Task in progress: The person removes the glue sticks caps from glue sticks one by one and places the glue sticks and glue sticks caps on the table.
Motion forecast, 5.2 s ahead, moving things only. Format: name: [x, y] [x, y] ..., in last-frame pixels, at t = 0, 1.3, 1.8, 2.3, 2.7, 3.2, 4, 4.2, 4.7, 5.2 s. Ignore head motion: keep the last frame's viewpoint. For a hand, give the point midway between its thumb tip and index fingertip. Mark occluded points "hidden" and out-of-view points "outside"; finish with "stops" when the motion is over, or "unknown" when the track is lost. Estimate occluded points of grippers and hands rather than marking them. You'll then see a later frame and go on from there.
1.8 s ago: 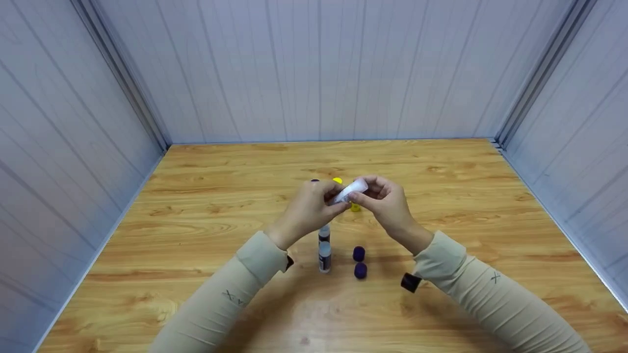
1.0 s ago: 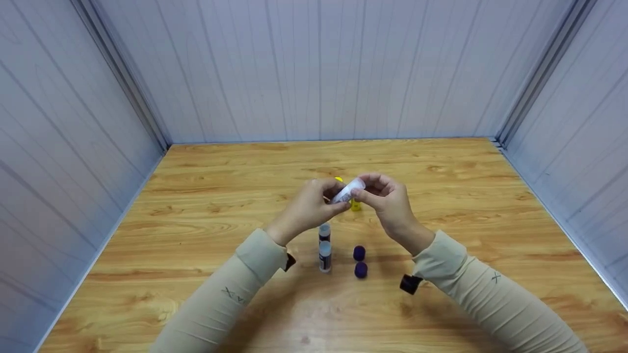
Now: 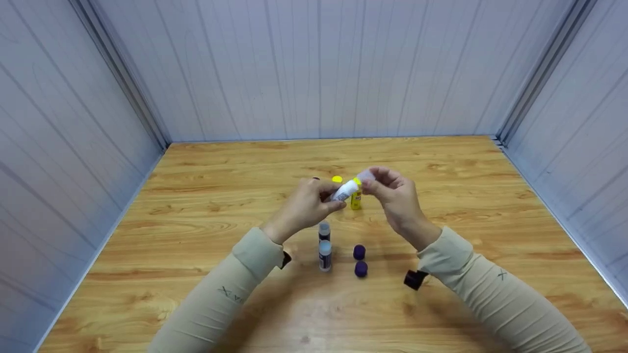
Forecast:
white glue stick: [342, 193] [323, 188] [319, 189] [318, 191] [317, 192] [320, 198] [323, 214] stops
translucent glue stick cap: [365, 176] [355, 220] [357, 233] stops
left hand: [344, 199] [326, 193] [322, 192] [320, 194] [319, 195] [322, 201] [322, 216] [322, 218] [316, 215] [310, 185]
right hand: [360, 176] [347, 220] [351, 233] [354, 238] stops

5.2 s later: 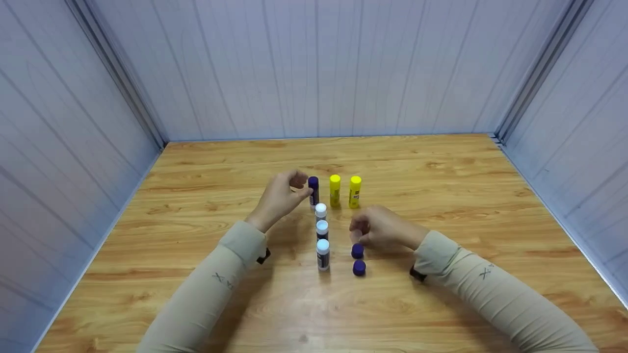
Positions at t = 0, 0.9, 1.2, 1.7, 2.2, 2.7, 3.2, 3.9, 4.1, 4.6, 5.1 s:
dark purple glue stick: [314, 194] [314, 194] [314, 194] [310, 192] [300, 180] [301, 174] [311, 177] [337, 184] [341, 185] [341, 188] [331, 186]
purple glue stick cap: [313, 181] [313, 182] [313, 182] [310, 178] [298, 168] [305, 160] [324, 167] [351, 179] [355, 180] [359, 178] [374, 163]
left hand: [308, 184] [314, 191] [315, 195] [312, 190] [302, 178] [304, 172] [317, 175] [337, 183] [341, 184] [349, 184] [337, 187]
right hand: [353, 237] [353, 238] [353, 238] [352, 238] [352, 233] [351, 206] [345, 193] [349, 179] [351, 180] [353, 177] [368, 164]

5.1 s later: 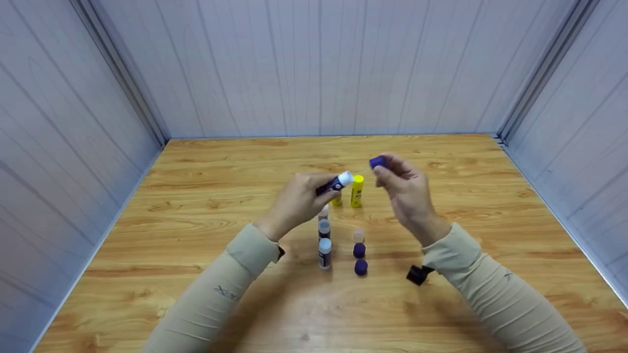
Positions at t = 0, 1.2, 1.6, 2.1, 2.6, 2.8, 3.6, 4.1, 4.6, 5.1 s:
dark purple glue stick: [334, 185] [319, 176] [315, 176] [313, 181] [312, 186] [312, 189] [321, 199] stops
purple glue stick cap: [378, 163] [358, 196] [358, 207] [359, 217] stops
left hand: [339, 186] [322, 176] [318, 178] [316, 183] [314, 188] [315, 190] [320, 201] [323, 205] stops
right hand: [370, 164] [353, 194] [353, 205] [355, 216] [354, 221] [354, 221] [354, 222] [354, 221] [353, 220] [363, 205]

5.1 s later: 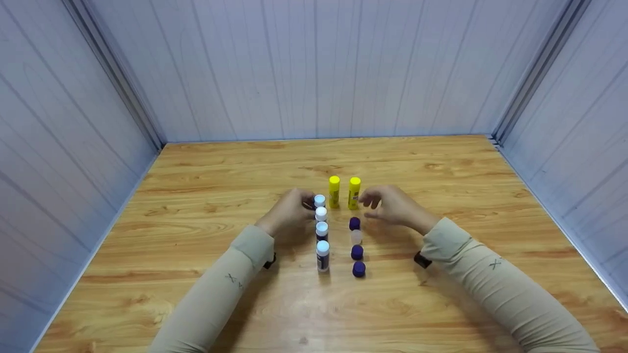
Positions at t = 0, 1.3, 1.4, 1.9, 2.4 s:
yellow glue stick: [353, 196] [354, 196] [353, 196] [358, 185] [358, 159]
yellow glue stick cap: [355, 182] [354, 183] [355, 182] [360, 173] [369, 155]
left hand: [319, 209] [319, 211] [319, 211] [308, 199] [307, 166]
right hand: [360, 207] [348, 187] [348, 187] [353, 178] [358, 156]

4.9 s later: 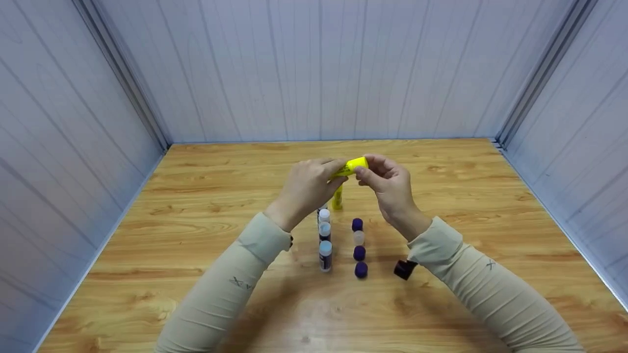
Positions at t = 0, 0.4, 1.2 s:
yellow glue stick: [342, 172] [326, 167] [315, 165]
yellow glue stick cap: [359, 165] [378, 152] [368, 163]
left hand: [345, 170] [329, 169] [318, 165]
right hand: [354, 161] [371, 153] [363, 162]

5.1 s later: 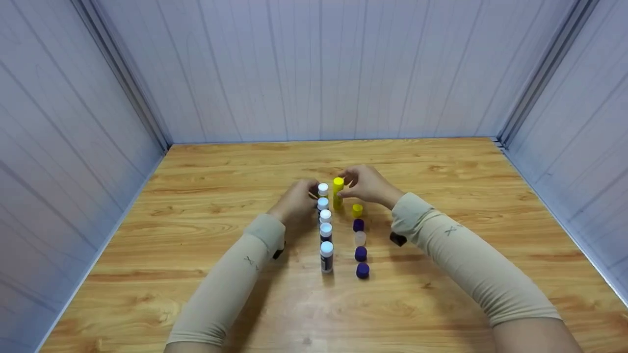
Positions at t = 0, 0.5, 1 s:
yellow glue stick: [338, 197] [338, 197] [348, 181]
yellow glue stick cap: [339, 182] [338, 183] [351, 168]
left hand: [319, 198] [318, 197] [303, 189]
right hand: [334, 186] [332, 190] [344, 174]

